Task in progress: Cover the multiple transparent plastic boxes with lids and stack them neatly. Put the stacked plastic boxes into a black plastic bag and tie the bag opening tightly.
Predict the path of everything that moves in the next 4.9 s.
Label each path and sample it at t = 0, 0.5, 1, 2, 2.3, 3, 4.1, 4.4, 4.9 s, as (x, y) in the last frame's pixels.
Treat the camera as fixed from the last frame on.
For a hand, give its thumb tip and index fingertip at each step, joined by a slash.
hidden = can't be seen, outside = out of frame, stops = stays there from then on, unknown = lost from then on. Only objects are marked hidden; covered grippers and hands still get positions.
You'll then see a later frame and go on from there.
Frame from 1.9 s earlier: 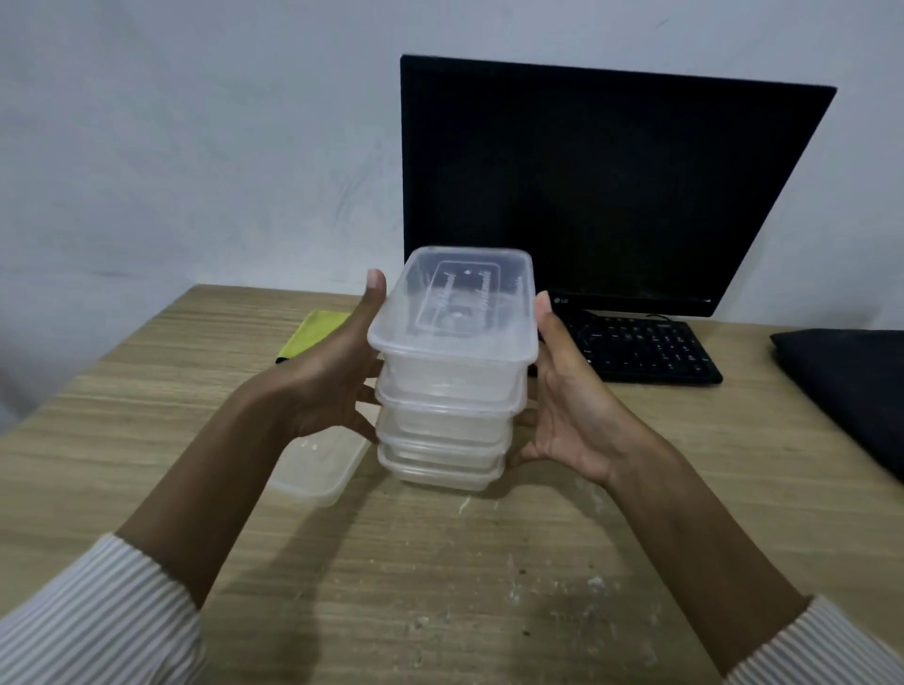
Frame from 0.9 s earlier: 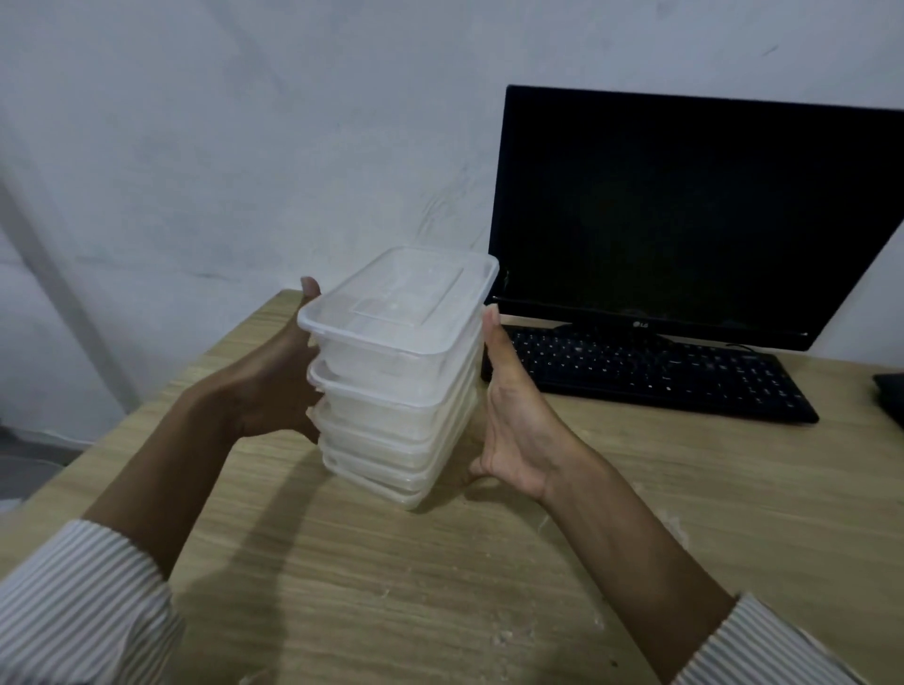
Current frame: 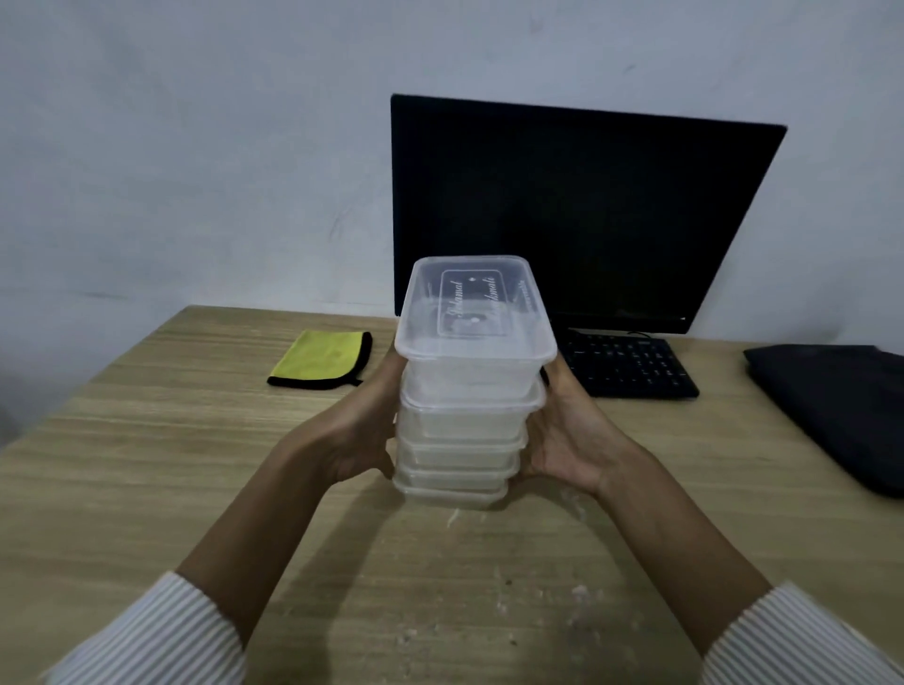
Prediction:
stack of transparent plastic boxes: (468, 379) (477, 357) stops
black plastic bag: (840, 403) (840, 403) (840, 403) (868, 431) (850, 435) (832, 491) (767, 505) (750, 501) (781, 480)
left hand: (416, 331)/(465, 370) (370, 390)/(380, 406) (623, 501)/(625, 486) (800, 386)/(781, 362) (797, 406)/(784, 390) (788, 488)/(794, 478) (872, 445)/(841, 401) (821, 347)/(844, 342) (748, 381)/(754, 383)
right hand: (544, 333)/(470, 362) (566, 354)/(519, 381) (683, 466)/(665, 458) (843, 423)/(868, 410) (854, 451)/(863, 430) (802, 500)/(830, 463) outside outside outside

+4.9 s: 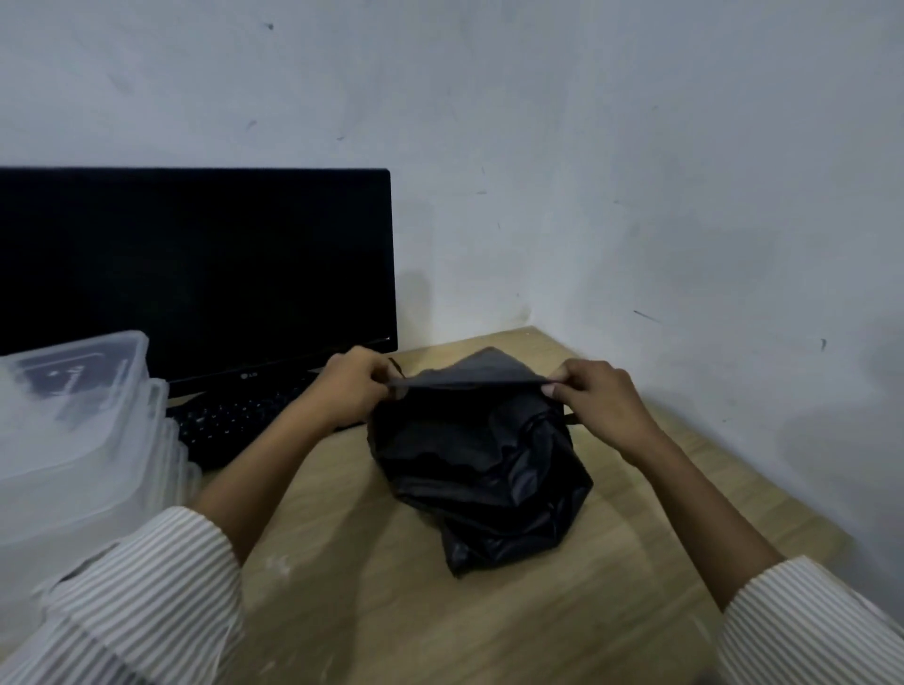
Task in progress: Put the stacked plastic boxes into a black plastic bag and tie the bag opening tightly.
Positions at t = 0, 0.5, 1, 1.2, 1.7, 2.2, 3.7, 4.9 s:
black plastic bag: (480, 455) (519, 453) (489, 474) (492, 475) (478, 465) (471, 466) (469, 461) (503, 463)
left hand: (395, 391)/(400, 392) (408, 320)/(423, 317) (491, 363)/(479, 326) (460, 313)/(463, 321) (399, 276)/(390, 278) (460, 280)/(466, 266) (374, 307)/(361, 330) (370, 280)/(355, 295)
right hand: (549, 382)/(551, 390) (541, 317)/(537, 326) (520, 298)/(517, 344) (515, 344)/(522, 353) (557, 312)/(550, 329) (583, 380)/(588, 360) (606, 332)/(604, 345) (582, 316)/(566, 348)

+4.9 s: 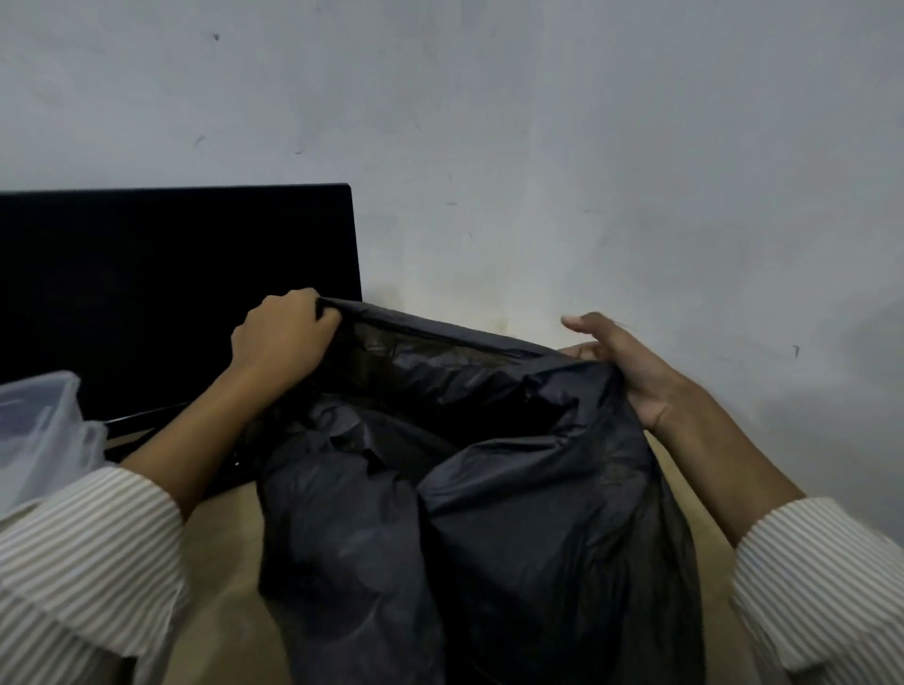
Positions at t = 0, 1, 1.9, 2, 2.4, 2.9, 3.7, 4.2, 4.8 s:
black plastic bag: (473, 501) (489, 513) (513, 537) (510, 531) (482, 497) (488, 486) (465, 480) (481, 483) (518, 500)
left hand: (330, 303)/(315, 319) (407, 317)/(397, 325) (490, 368)/(489, 353) (461, 347)/(470, 343) (425, 365)/(420, 321) (455, 334)/(452, 316) (453, 313)/(433, 337) (456, 321)/(457, 355) (496, 378)/(494, 382)
right hand: (553, 334)/(538, 369) (552, 381)/(560, 377) (533, 414)/(518, 410) (558, 423)/(548, 411) (583, 379)/(563, 389) (572, 333)/(561, 357) (631, 411)/(624, 392) (610, 360)/(592, 380) (623, 358)/(604, 374)

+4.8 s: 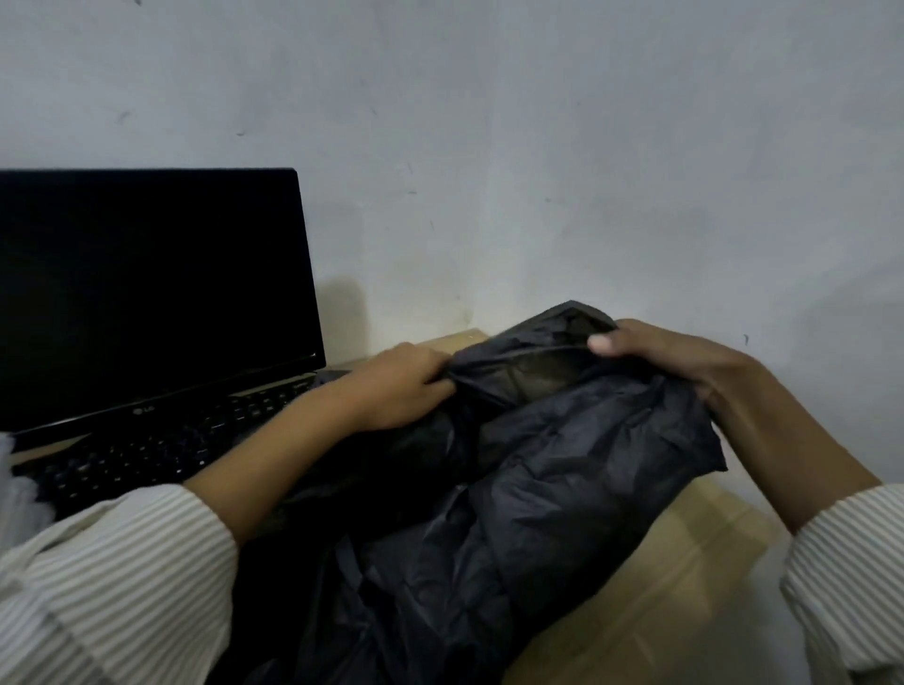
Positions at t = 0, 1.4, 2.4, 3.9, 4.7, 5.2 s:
black plastic bag: (473, 501) (447, 498) (453, 504) (456, 498) (447, 519) (438, 533)
left hand: (452, 375)/(451, 378) (384, 332)/(326, 277) (395, 489)/(430, 405) (388, 434)/(398, 387) (387, 510)/(395, 419) (319, 398)/(311, 367)
right hand: (576, 353)/(559, 369) (520, 333)/(510, 359) (556, 317)/(577, 312) (448, 594)/(394, 554) (445, 389)/(453, 362) (356, 382)/(364, 387)

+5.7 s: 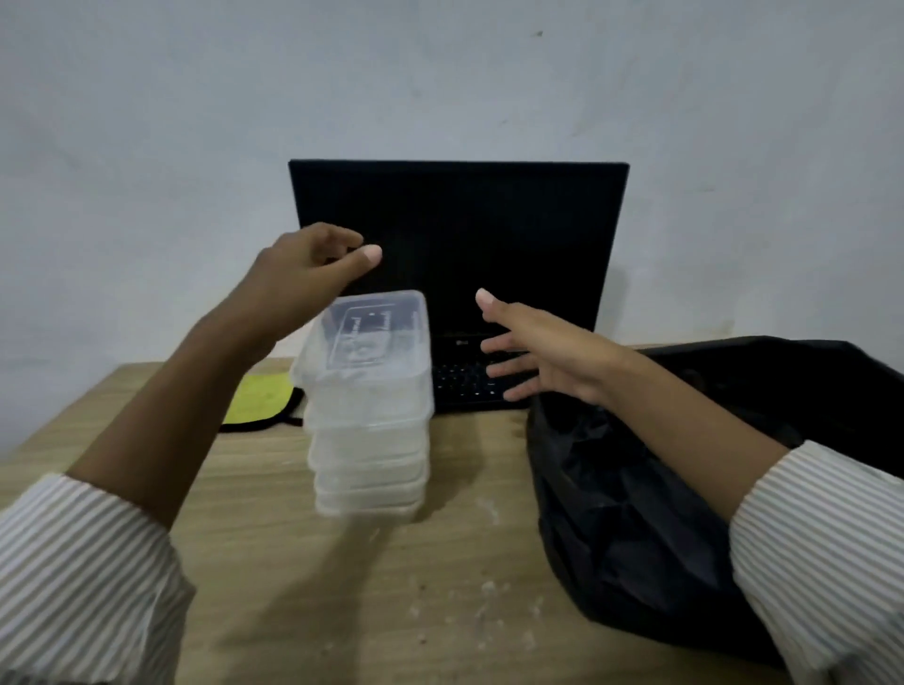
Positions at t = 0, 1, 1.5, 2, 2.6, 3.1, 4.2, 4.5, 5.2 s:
stack of transparent plastic boxes: (367, 403) hidden hidden (694, 281) (824, 411) (787, 422) (810, 433) (807, 431) (799, 416)
black plastic bag: (678, 501) (678, 501) (678, 501) (678, 501) (678, 501) (678, 501) (701, 546) (765, 524) (672, 503)

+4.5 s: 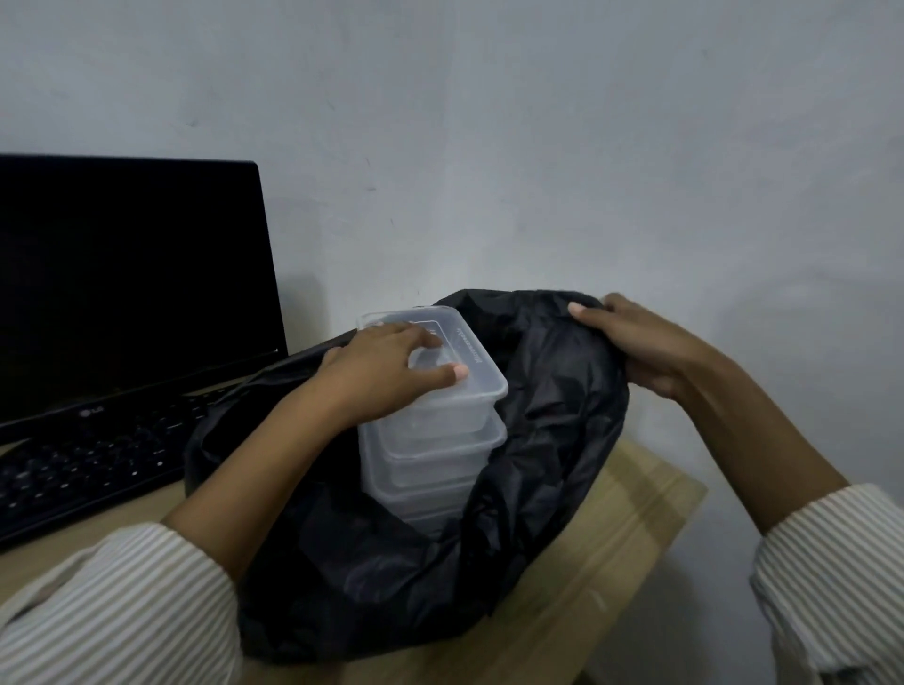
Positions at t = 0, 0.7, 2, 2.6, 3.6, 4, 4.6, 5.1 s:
stack of transparent plastic boxes: (434, 421) (412, 417) (408, 431) stops
black plastic bag: (410, 530) (367, 518) (353, 474) (383, 418) (358, 433) (362, 448) (380, 434) (390, 430)
left hand: (471, 369)/(445, 345) (235, 392)/(194, 387) (415, 345)/(412, 320) (420, 354)/(412, 350) (411, 353)/(403, 345) (413, 355)/(401, 354) (412, 348)/(408, 362) (266, 250)/(250, 266)
right hand: (564, 302)/(568, 319) (362, 361)/(368, 315) (440, 287)/(408, 273) (384, 283)/(408, 298) (429, 594)/(374, 486) (439, 501)/(409, 494) (526, 241)/(506, 272) (426, 307)/(451, 339)

